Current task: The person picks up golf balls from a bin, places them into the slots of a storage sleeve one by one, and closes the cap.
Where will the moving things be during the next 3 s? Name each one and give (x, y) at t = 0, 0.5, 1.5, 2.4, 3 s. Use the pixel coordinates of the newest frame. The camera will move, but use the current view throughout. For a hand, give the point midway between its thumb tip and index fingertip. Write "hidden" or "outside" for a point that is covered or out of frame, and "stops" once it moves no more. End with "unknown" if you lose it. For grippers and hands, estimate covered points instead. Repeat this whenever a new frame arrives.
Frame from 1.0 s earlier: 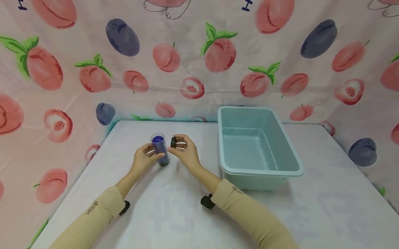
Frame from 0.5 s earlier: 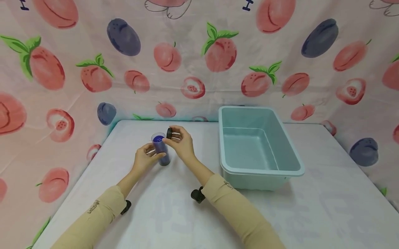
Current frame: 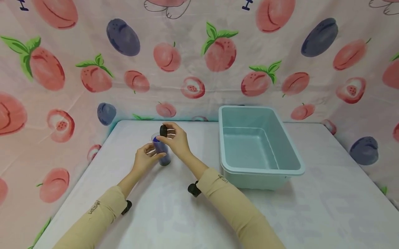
black round cap: (163, 131) (158, 133) (154, 137) (155, 136) (158, 135)
right hand: (161, 130) (155, 134) (157, 140) (156, 139) unknown

